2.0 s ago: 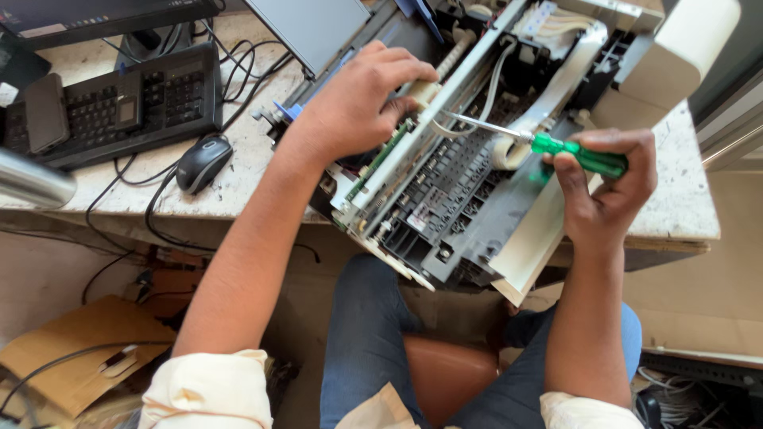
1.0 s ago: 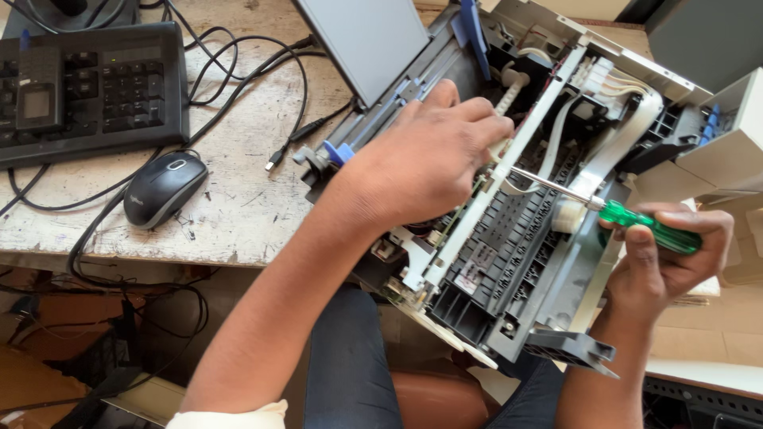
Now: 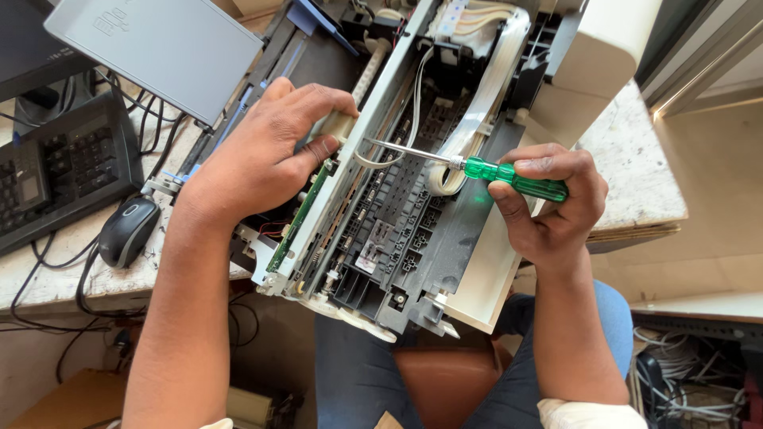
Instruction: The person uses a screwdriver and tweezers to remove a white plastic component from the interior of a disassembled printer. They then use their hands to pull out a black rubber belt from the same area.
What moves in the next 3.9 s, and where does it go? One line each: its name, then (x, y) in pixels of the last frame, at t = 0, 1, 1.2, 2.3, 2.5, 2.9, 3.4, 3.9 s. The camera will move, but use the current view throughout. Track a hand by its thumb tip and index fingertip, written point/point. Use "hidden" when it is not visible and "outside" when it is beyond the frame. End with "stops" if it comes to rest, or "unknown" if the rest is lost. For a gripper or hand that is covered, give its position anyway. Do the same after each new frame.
green-handled screwdriver: (473, 167) (491, 174) (492, 176) (498, 179) (499, 178) (504, 176) (621, 173) (579, 222)
white plastic roller assembly with shaft: (341, 122) (339, 132) (337, 136) (334, 133) (336, 130) (332, 127) (331, 125) (326, 131)
left hand: (338, 141)/(352, 109) (340, 140)/(348, 122) (338, 152)/(349, 123) (314, 139)/(330, 115) (307, 147)/(325, 115) (311, 144)/(330, 116) (302, 155)/(322, 112) (312, 163)/(331, 123)
right hand: (493, 182)/(529, 169) (519, 173)/(543, 167) (525, 174)/(549, 165) (558, 162)/(579, 161) (560, 164)/(583, 161) (547, 183)/(592, 175) (662, 183)/(711, 180) (600, 229)/(620, 202)

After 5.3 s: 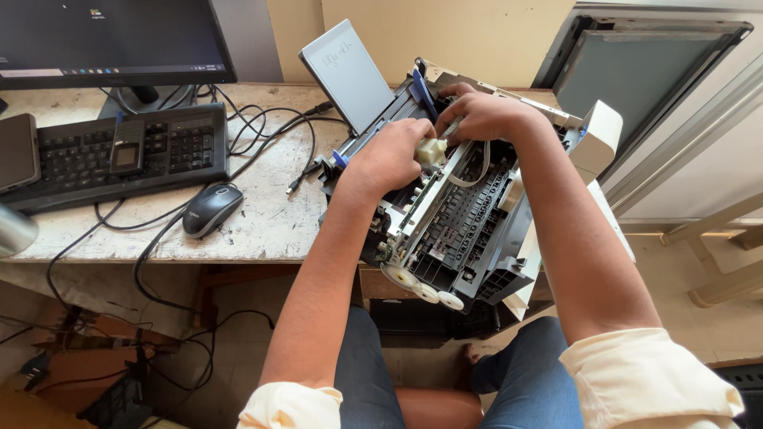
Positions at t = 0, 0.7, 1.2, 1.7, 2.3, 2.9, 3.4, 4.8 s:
wooden tool drawer: (411, 286) (411, 286) (411, 286) (411, 286) (411, 286) (411, 286) (438, 295) (501, 340)
left hand: (416, 163)/(428, 139) (416, 171)/(429, 140) (411, 161)/(428, 135) (415, 163)/(435, 131) (421, 171)/(439, 134) (414, 155)/(442, 131) (355, 177)/(355, 169) (418, 345)/(421, 326)
right hand: (450, 145)/(434, 133) (447, 146)/(434, 131) (448, 143)/(436, 132) (462, 141)/(435, 133) (453, 145)/(435, 130) (486, 127)/(481, 117) (499, 310)/(499, 299) outside

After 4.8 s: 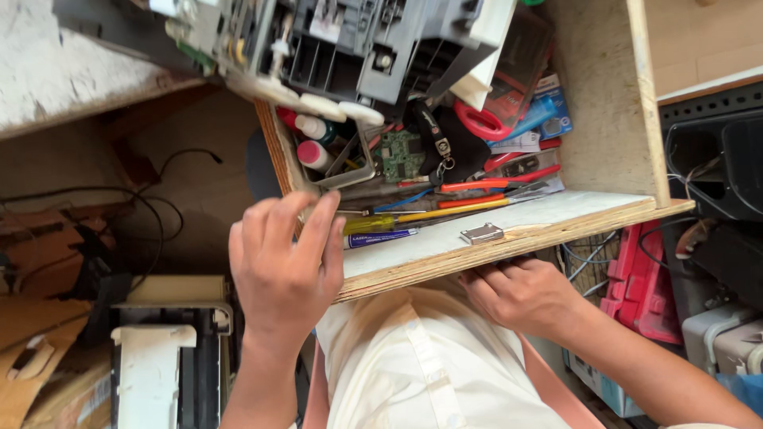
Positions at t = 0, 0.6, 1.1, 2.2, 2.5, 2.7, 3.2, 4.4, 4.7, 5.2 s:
wooden tool drawer: (465, 161) (470, 196) stops
small green circuit board: (399, 155) (399, 155) (399, 155) (399, 155) (399, 155) (399, 155) (399, 155) (468, 238) (469, 258) (477, 216)
black pouch with key strap: (451, 141) (451, 141) (451, 141) (451, 141) (451, 141) (451, 141) (496, 182) (549, 123) stops
red scissors in plastic pack: (503, 83) (503, 83) (503, 83) (517, 142) (544, 138) (588, 174) stops
blue blister packet: (542, 113) (542, 113) (542, 113) (504, 158) (576, 218) stops
left hand: (337, 221)/(332, 196) (327, 261)/(349, 210) (329, 278)/(340, 222) (345, 243)/(333, 214) (357, 238)/(351, 220) (359, 238)/(355, 224) (359, 234)/(356, 223) (355, 237)/(354, 227) stops
right hand: (477, 283)/(475, 275) (480, 156)/(486, 146) (496, 206)/(481, 195) (508, 195)/(480, 145) (539, 191)/(540, 167) (497, 212)/(470, 176) (492, 189)/(482, 180) (495, 235)/(462, 219) (511, 260)/(476, 253) (498, 194)/(483, 174)

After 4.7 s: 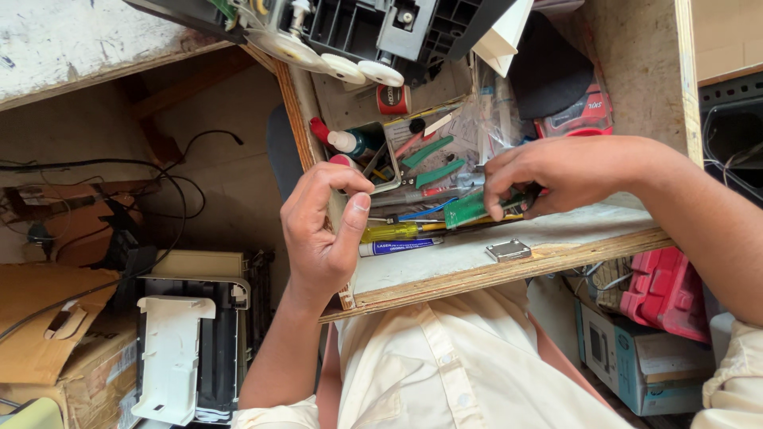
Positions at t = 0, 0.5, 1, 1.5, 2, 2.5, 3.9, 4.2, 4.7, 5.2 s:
metal tweezers: hidden hidden hidden hidden hidden hidden (391, 233) (469, 202) outside outside
wooden tool drawer: (491, 164) (491, 164) (491, 164) (491, 164) (491, 164) (491, 164) (491, 164) (491, 164) (478, 137) (453, 81)
small green circuit board: (479, 206) (485, 173) outside hidden hidden hidden hidden hidden hidden hidden
left hand: (363, 197)/(361, 189) (362, 198)/(361, 192) (364, 197)/(363, 190) (362, 199)/(361, 189) (361, 201)/(358, 194) (359, 202)/(356, 194) (407, 238)/(389, 224) (411, 324)/(377, 265) (394, 307)/(376, 259) (363, 167)/(214, 122)
right hand: (528, 224)/(491, 218) (513, 159)/(498, 139) (568, 14)/outside (489, 107)/(476, 89) (422, 57)/(408, 37) (423, 79)/(423, 70) (425, 246)/(427, 217) (561, 184)/(533, 169) outside outside

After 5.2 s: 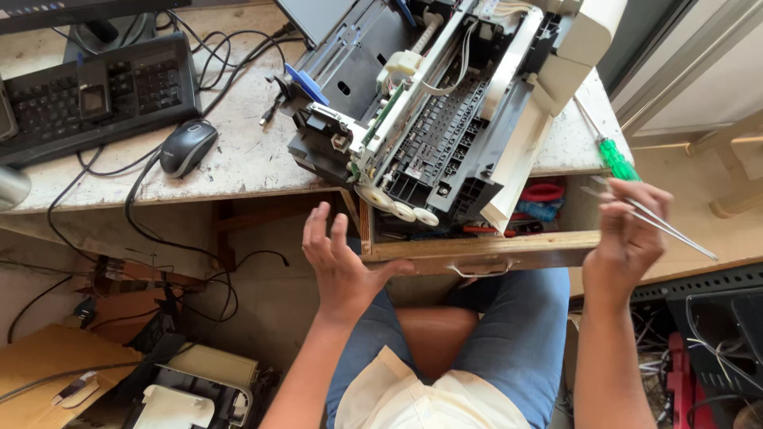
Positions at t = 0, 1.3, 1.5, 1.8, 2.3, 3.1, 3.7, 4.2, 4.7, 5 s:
metal tweezers: (653, 222) (575, 47) outside (432, 7) (424, 33) (406, 56) (419, 57) (420, 50) (415, 47) (402, 47)
left hand: (415, 265)/(345, 215) (248, 80)/(241, 72) (227, 73)/(243, 66) (257, 89)/(287, 93) (315, 166)/(322, 162) (330, 196)/(326, 193) stops
right hand: (612, 200)/(611, 189) (520, 70)/(551, 55) (449, 38)/(464, 12) (410, 41)/(407, 21) (400, 53)/(402, 44) (398, 70)/(387, 49) (415, 75)/(394, 50) (407, 69)/(394, 50) (404, 63)/(392, 45) (395, 57)/(389, 44)

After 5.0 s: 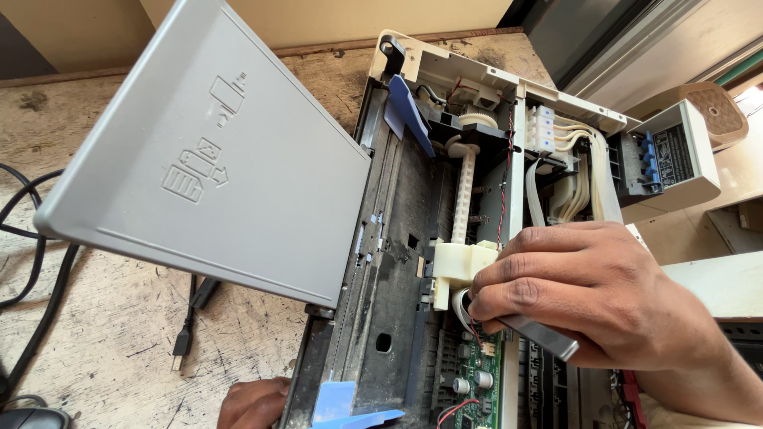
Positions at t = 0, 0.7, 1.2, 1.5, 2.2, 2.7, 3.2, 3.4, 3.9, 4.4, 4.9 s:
metal tweezers: (527, 329) (534, 331) (526, 336) (523, 330) (532, 320) (551, 314) (536, 322) (526, 327) (532, 321) (524, 285) (567, 256)
left hand: (304, 402)/(295, 398) (302, 400)/(294, 394) (303, 401)/(294, 392) (304, 400)/(295, 391) (300, 395)/(292, 384) (300, 398)/(294, 391) (308, 400)/(298, 395) (307, 401)/(298, 395) (301, 398)/(290, 383) outside outside
right hand: (513, 345)/(483, 301) (498, 333)/(486, 307) (509, 335)/(480, 308) (508, 319)/(482, 306) (517, 312)/(491, 303) (519, 314)/(500, 303) (511, 326)/(487, 303) (521, 352)/(487, 304) (501, 316)/(488, 305) (520, 317)/(519, 309) (550, 310)/(558, 298)

